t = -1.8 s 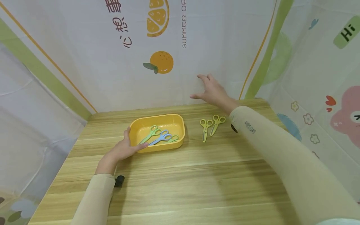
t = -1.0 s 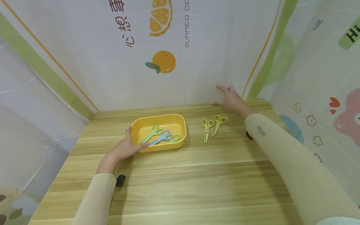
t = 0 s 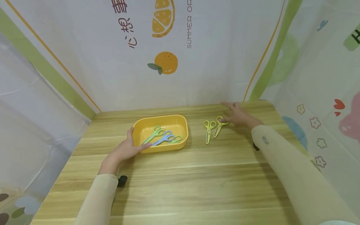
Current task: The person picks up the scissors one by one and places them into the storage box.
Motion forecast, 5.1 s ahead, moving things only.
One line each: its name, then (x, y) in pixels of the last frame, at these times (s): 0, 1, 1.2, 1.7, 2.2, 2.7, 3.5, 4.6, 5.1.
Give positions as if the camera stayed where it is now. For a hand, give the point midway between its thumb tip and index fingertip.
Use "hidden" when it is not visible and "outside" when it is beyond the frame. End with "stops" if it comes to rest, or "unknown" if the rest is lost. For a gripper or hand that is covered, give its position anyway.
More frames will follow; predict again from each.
yellow scissors: (220, 124) (220, 124) (220, 124) (220, 125) (220, 126) (220, 127) (222, 128) (220, 113) (220, 111)
right hand: (218, 112) (217, 121) (217, 122) (217, 122) (217, 123) (218, 124) (221, 125) (221, 111) (221, 109)

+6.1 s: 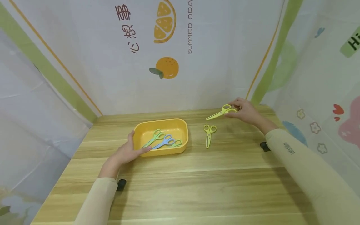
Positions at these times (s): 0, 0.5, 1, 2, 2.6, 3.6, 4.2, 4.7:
yellow scissors: (222, 112) (223, 108) (213, 109) (193, 106) (178, 109) (162, 125) (160, 133) (159, 140)
right hand: (223, 110) (225, 107) (215, 108) (195, 105) (180, 108) (164, 124) (164, 135) (161, 131)

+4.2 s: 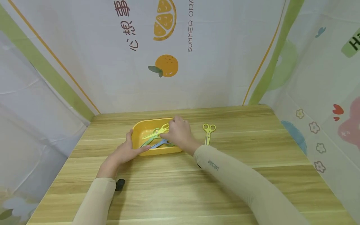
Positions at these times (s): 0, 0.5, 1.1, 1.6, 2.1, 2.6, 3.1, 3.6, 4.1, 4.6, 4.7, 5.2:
yellow scissors: (159, 132) (158, 139) stops
right hand: (163, 134) (160, 130) (168, 119) (178, 111) (187, 108) (196, 110) (203, 114) (206, 123) (206, 129) (211, 134) stops

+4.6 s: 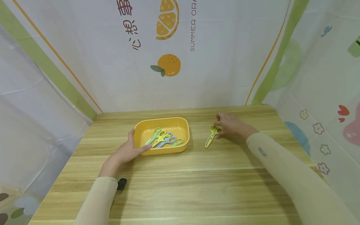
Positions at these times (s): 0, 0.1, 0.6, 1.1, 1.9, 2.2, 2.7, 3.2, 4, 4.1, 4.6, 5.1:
yellow scissors: (213, 135) (213, 136) (214, 135) (214, 135) (214, 136) (214, 136) (214, 137) (215, 137) (217, 133) (217, 130) (217, 117) (214, 110)
right hand: (213, 134) (213, 134) (212, 132) (212, 132) (213, 131) (213, 131) (213, 131) (213, 132) (217, 129) (217, 127) (217, 117) (215, 109)

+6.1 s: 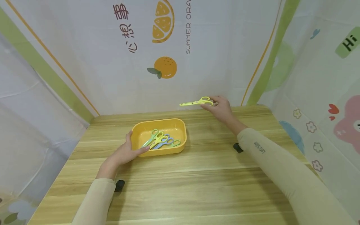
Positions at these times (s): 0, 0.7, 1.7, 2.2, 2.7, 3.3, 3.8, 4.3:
yellow scissors: (199, 103) (177, 105) (170, 124) (172, 126) (166, 132) stops
right hand: (201, 101) (180, 105) (173, 123) (174, 127) (172, 128) (175, 120) (183, 118) (192, 118)

